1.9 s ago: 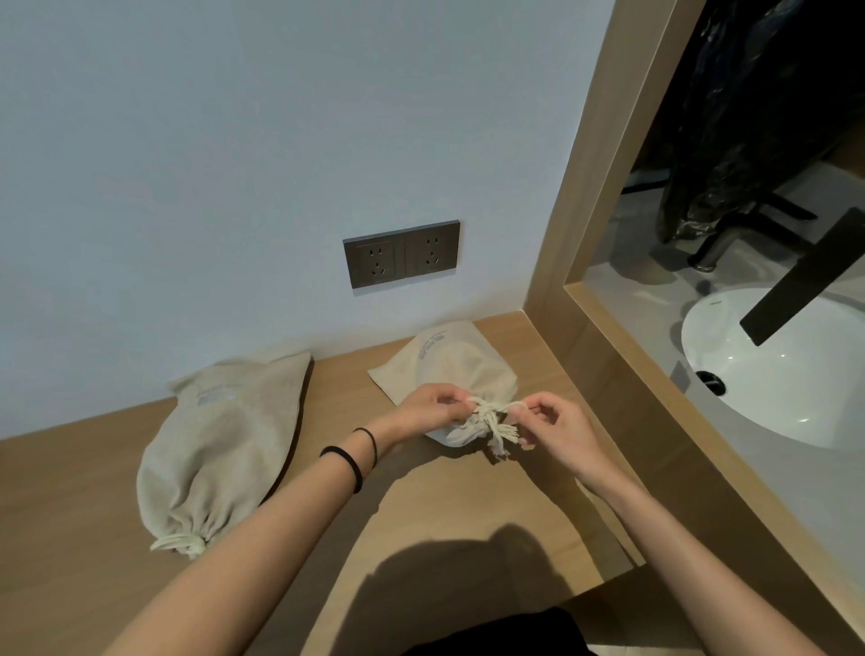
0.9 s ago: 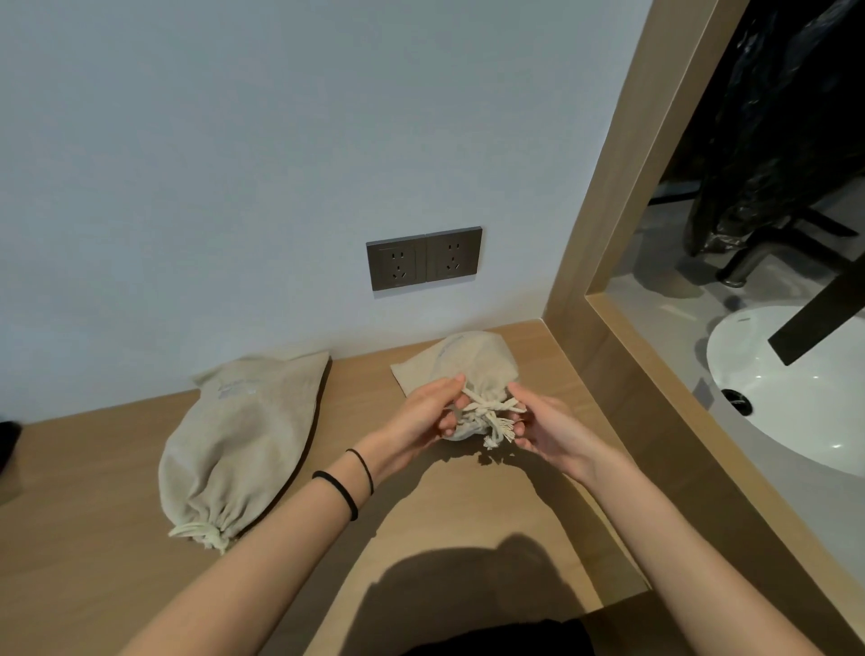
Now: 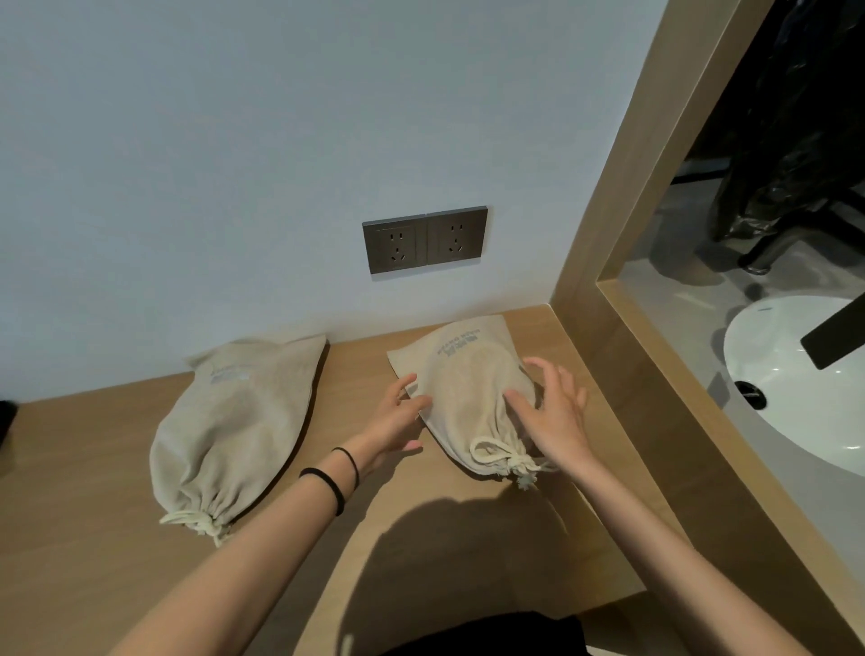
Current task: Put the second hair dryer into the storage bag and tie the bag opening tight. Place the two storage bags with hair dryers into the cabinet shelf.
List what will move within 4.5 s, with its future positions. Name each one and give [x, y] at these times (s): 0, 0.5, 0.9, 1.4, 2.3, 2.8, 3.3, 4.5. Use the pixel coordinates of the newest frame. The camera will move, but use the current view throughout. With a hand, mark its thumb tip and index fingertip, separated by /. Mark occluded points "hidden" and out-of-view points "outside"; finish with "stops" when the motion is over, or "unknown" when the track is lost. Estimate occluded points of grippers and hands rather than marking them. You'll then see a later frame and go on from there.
beige drawstring hair dryer bag: [468, 390] [473, 382] [488, 365] stops
beige drawstring hair dryer bag: [234, 426] [234, 426] [234, 426] [234, 426] [251, 425] [354, 412] [357, 416] outside
left hand: [432, 397]/[421, 377] [470, 378]/[442, 350] [477, 356]/[453, 335] [272, 371]/[268, 346] [231, 399]/[217, 377] [331, 390]/[309, 372] [341, 396]/[303, 383] outside/[312, 592]
right hand: [507, 391]/[522, 361] [493, 386]/[495, 345] [509, 364]/[511, 328] [379, 393]/[369, 366] [254, 415]/[251, 382] [370, 387]/[364, 363] [358, 394]/[384, 356] outside/[456, 603]

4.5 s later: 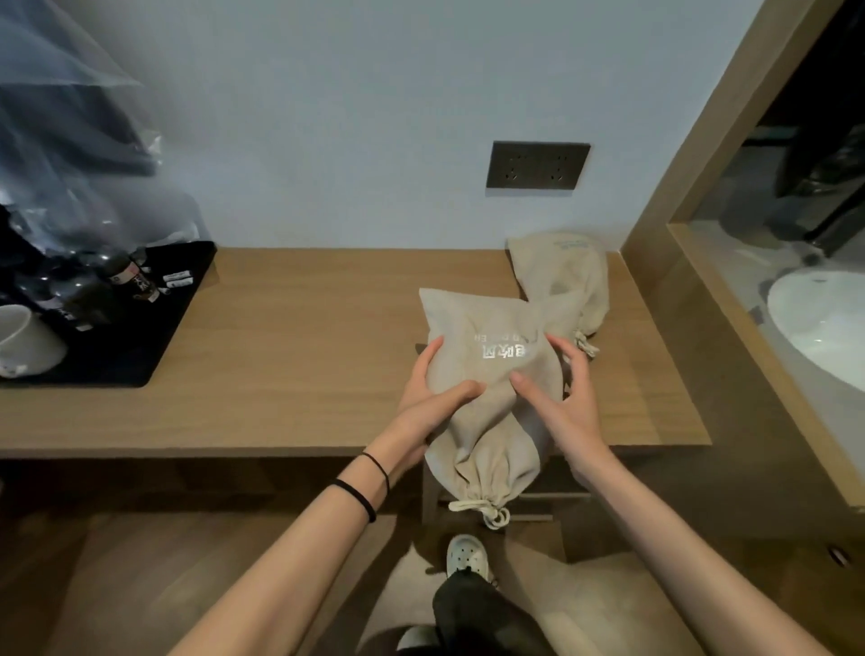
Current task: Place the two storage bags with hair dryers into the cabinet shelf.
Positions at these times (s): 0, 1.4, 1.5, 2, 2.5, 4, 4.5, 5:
beige drawstring hair dryer bag: [491, 392] [511, 532] [505, 519] [491, 476] [489, 462] [477, 450] stops
left hand: [484, 385]/[445, 337] [509, 529]/[481, 493] [505, 517]/[476, 484] [483, 471]/[457, 454] [488, 492]/[478, 461] [505, 485]/[509, 464] [533, 483]/[544, 466] [513, 396]/[515, 372]
right hand: [512, 375]/[543, 334] [528, 527]/[547, 499] [520, 515]/[536, 489] [500, 472]/[513, 450] [509, 467]/[510, 448] [528, 482]/[522, 467] [569, 498]/[562, 488] [565, 385]/[570, 355]

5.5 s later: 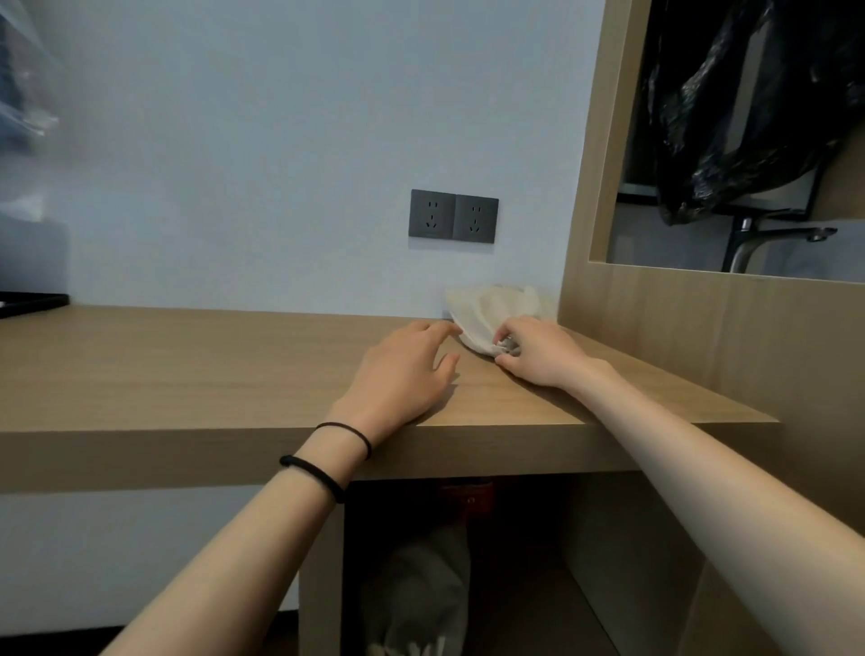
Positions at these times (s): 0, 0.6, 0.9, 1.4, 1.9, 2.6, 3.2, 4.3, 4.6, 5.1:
beige drawstring hair dryer bag: [495, 315] [537, 381] [528, 377] [553, 399] [669, 498] outside outside [533, 615] [528, 589] [524, 570]
left hand: [457, 343]/[461, 316] [530, 303]/[489, 276] [560, 335]/[489, 292] [595, 375]/[557, 304] [729, 552]/[673, 428] outside/[580, 600] [555, 650]/[518, 582] [458, 642]/[452, 587] [459, 643]/[455, 586] [464, 650]/[453, 589]
right hand: [494, 355]/[493, 340] [593, 318]/[587, 334] [554, 349]/[581, 313] [591, 376]/[632, 316] [758, 544]/[829, 476] outside/[668, 638] [557, 653]/[562, 598] outside/[498, 617] [502, 630]/[491, 582] [509, 627]/[495, 573]

